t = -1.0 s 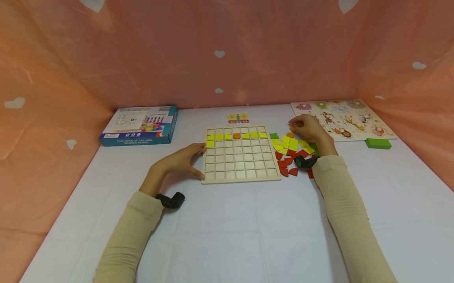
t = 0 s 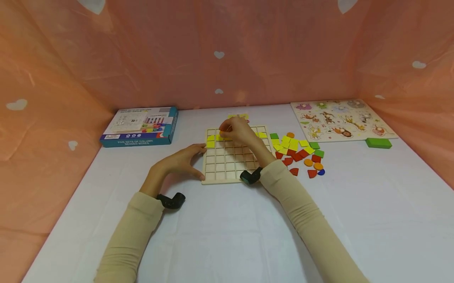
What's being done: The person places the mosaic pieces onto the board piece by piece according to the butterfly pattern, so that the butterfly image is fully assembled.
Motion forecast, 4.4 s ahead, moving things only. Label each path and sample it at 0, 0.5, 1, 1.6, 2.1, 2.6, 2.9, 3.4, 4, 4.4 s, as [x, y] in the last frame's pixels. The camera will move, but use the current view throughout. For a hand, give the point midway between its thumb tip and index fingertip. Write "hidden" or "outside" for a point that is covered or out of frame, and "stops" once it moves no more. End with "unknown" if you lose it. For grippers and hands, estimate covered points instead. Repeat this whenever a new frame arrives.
orange round piece: [223, 133] [220, 145] stops
yellow square piece: [286, 139] [286, 139] [286, 139] [286, 139] [286, 139] [283, 136] [282, 136] [263, 118] [229, 139] [228, 143]
right hand: [218, 132] [214, 143] [214, 144] [265, 123] [282, 136] [280, 136] [280, 136] [259, 120] [226, 140] [224, 143]

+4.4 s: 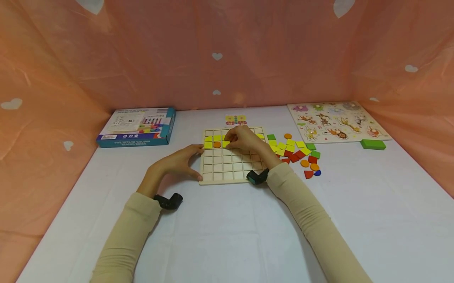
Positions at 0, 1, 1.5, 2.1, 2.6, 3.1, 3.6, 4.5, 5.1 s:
green square piece: [271, 137] [271, 137] [271, 137] [272, 137] [272, 136] [256, 124] [235, 139] [235, 144] [235, 144]
right hand: [222, 144] [256, 127] [274, 134] [272, 136] [271, 136] [255, 125] [234, 139] [232, 143] [255, 123]

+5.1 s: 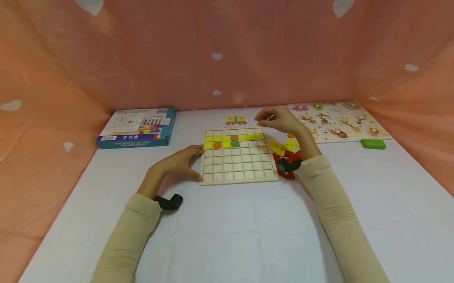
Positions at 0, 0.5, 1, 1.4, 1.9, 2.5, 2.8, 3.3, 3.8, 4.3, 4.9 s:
yellow square piece: [291, 142] [291, 142] [291, 142] [290, 142] [290, 140] [254, 128] [243, 137] [243, 143] stops
right hand: [255, 123] [287, 137] [286, 144] [287, 142] [287, 140] [251, 128] [241, 138] [240, 144] [243, 139] [284, 126] [283, 134]

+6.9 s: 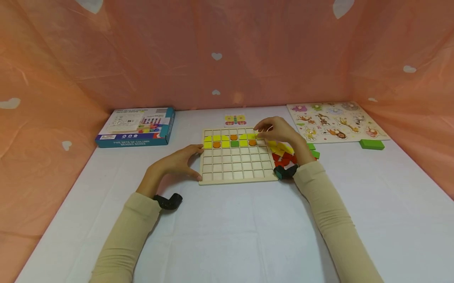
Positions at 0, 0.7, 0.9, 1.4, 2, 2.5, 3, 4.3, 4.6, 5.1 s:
yellow square piece: hidden [280, 145] [279, 143] [280, 138] [261, 141] stops
right hand: [254, 134] [276, 144] [277, 143] [275, 138] [255, 140] [257, 141] [259, 142] [271, 150] [271, 149] [274, 145]

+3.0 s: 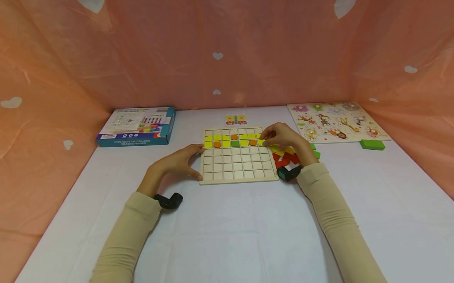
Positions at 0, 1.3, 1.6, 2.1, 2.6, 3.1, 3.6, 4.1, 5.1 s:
yellow quarter-circle piece: hidden [274, 148] [275, 147] [277, 144] [277, 142] [248, 131] [208, 147] [209, 151] [208, 151]
right hand: [260, 142] [271, 150] [272, 149] [275, 145] [273, 144] [243, 133] [206, 148] [204, 151] [204, 152]

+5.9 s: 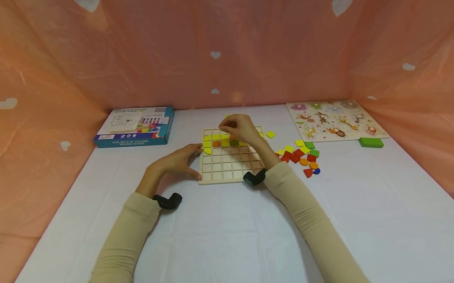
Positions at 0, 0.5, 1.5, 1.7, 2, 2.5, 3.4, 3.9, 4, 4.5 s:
yellow square piece: [270, 134] [270, 134] [270, 135] [270, 135] [271, 135] [243, 121] [215, 151] stops
right hand: [218, 128] [264, 122] [263, 133] [264, 136] [267, 137] [239, 123] [211, 151] [212, 151] [211, 150] [253, 124]

